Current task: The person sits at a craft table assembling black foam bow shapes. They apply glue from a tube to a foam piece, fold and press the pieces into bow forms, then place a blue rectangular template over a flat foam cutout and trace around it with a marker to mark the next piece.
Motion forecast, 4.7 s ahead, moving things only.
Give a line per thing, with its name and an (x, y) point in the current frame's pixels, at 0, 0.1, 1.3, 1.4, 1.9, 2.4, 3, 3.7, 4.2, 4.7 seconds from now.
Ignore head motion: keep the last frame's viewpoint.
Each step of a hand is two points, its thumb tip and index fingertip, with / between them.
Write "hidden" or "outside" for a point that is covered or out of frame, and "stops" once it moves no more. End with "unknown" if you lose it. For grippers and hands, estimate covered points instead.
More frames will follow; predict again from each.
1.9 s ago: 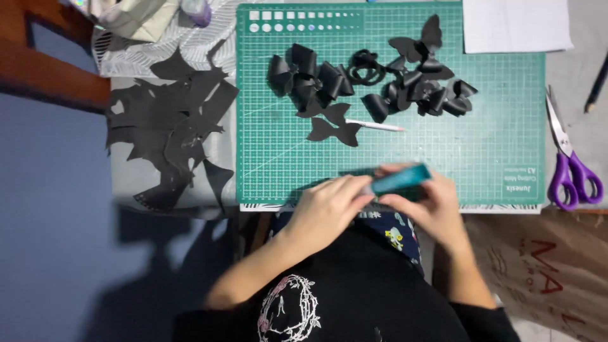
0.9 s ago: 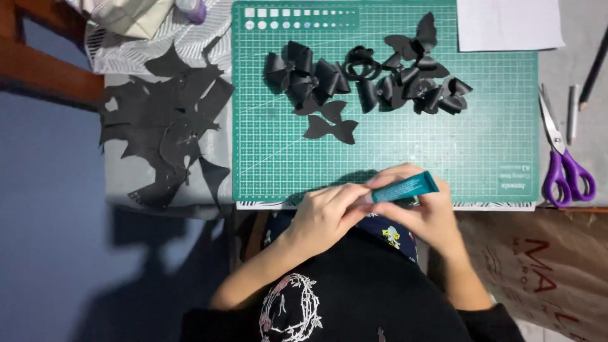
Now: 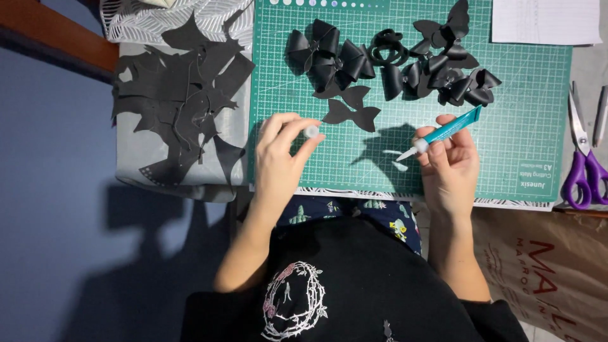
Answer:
teal glue tube: (447, 130) (447, 130) (396, 147) (392, 146) (452, 207) (503, 179) (439, 147) (460, 169) (431, 166) (440, 164)
translucent glue cap: (312, 132) (309, 130) (316, 112) stops
flat black bow cutout: (351, 115) (351, 115) (352, 119) (354, 120) (407, 172) (411, 164) (395, 176) (390, 170) stops
black four-loop bow: (338, 65) (338, 65) (333, 47) (348, 76) (396, 144) (392, 140) (399, 140) (400, 133) stops
left hand: (326, 138)/(320, 129) (323, 136)/(317, 124) (312, 66)/(315, 67) (318, 87)/(322, 87) (370, 151)/(378, 148) (393, 188)/(403, 177) (372, 192)/(382, 182) (395, 212)/(395, 181) stops
right hand: (436, 142)/(442, 119) (437, 142)/(442, 121) (368, 130)/(388, 107) (366, 132)/(391, 111) (443, 175)/(422, 165) (507, 184)/(511, 169) (416, 163)/(414, 142) (490, 172)/(495, 165) (462, 164)/(463, 161) (467, 160)/(467, 159)

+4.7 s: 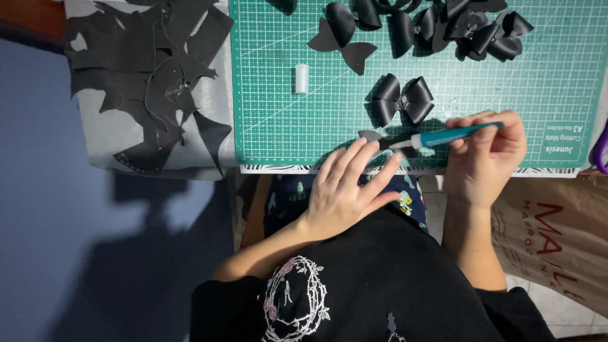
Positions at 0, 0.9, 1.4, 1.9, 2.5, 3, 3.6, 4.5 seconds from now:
teal glue tube: (448, 136) (492, 195) (468, 159) (464, 167) (476, 167) (476, 165) (504, 161) (455, 151)
left hand: (398, 189)/(396, 152) (362, 148)/(368, 141) (391, 167)/(398, 159) (380, 157)/(388, 150) (378, 158)/(385, 144) (381, 161)/(390, 154) (377, 213)/(392, 207) (373, 182)/(384, 152)
right hand: (480, 131)/(480, 129) (481, 200)/(490, 179) (483, 164)/(474, 147) (468, 167)/(471, 154) (488, 167)/(484, 153) (490, 167)/(480, 150) (532, 166)/(503, 144) (490, 155)/(493, 145)

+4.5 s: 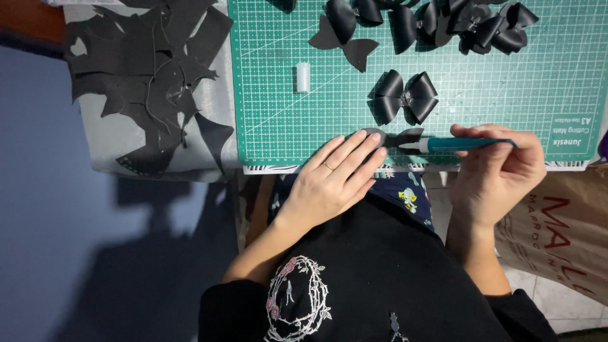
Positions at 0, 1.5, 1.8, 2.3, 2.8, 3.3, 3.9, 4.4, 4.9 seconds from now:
teal glue tube: (456, 144) (474, 127) (456, 141) (444, 142) (438, 140) stops
right hand: (493, 148)/(496, 137) (519, 121)/(516, 105) (496, 145)/(503, 138) (468, 138)/(479, 139) (460, 140)/(474, 140) stops

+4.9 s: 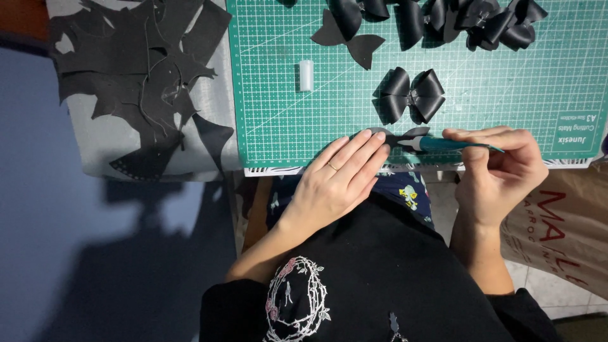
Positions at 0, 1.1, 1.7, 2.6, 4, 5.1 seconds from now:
teal glue tube: (447, 144) (558, 106) (548, 116) stops
flat black bow cutout: (397, 140) (403, 143) (410, 129) (423, 105) (404, 109) (409, 109)
left hand: (374, 175)/(387, 144) (382, 177)/(390, 138) (380, 174)/(384, 168) (406, 106)/(404, 105) (389, 110)/(379, 110) (391, 128)/(403, 99)
right hand: (469, 144)/(482, 142) (568, 78)/(586, 47) (441, 124)/(440, 96) (444, 110)/(457, 86) (420, 116)/(439, 83) (427, 118)/(425, 109)

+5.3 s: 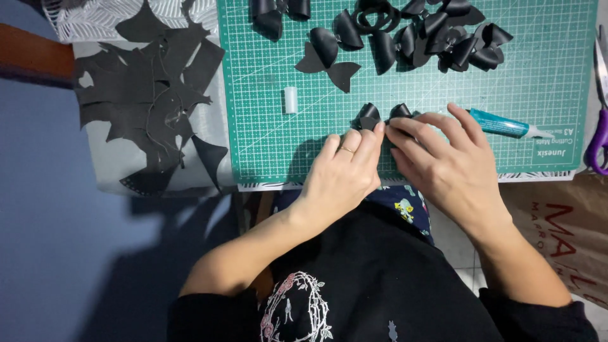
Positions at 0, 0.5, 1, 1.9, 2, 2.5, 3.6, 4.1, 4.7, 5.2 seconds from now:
left hand: (373, 160)/(375, 116) (374, 160)/(375, 124) (366, 166)/(381, 124) (367, 167)/(386, 127) stops
right hand: (400, 143)/(395, 125) (400, 150)/(392, 130) (400, 156)/(392, 127) (397, 149)/(389, 133) stops

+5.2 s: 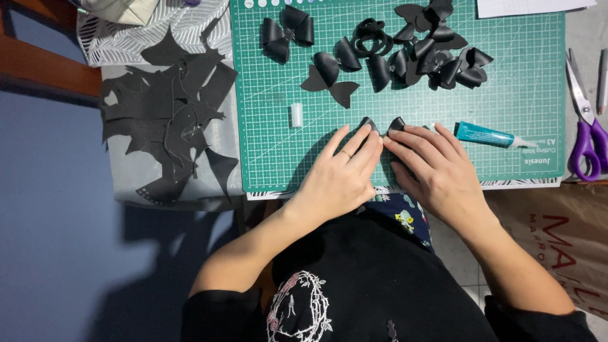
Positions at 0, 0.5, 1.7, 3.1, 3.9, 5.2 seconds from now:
teal glue tube: (490, 136) (490, 136) (490, 136) (541, 132) (416, 138) (407, 142)
flat black bow cutout: (383, 138) (382, 138) (374, 184) hidden hidden hidden
black four-loop bow: (383, 134) (382, 135) (373, 179) (380, 154) stops
left hand: (367, 171)/(381, 138) (365, 172)/(381, 137) (370, 193)/(373, 174) (387, 202)/(378, 170) (418, 212)/(390, 155) (417, 210)/(391, 155)
right hand: (393, 157)/(385, 140) (394, 156)/(387, 139) (398, 192)/(396, 184) (501, 150)/(528, 114) (448, 136)/(450, 134) (434, 138)/(442, 140)

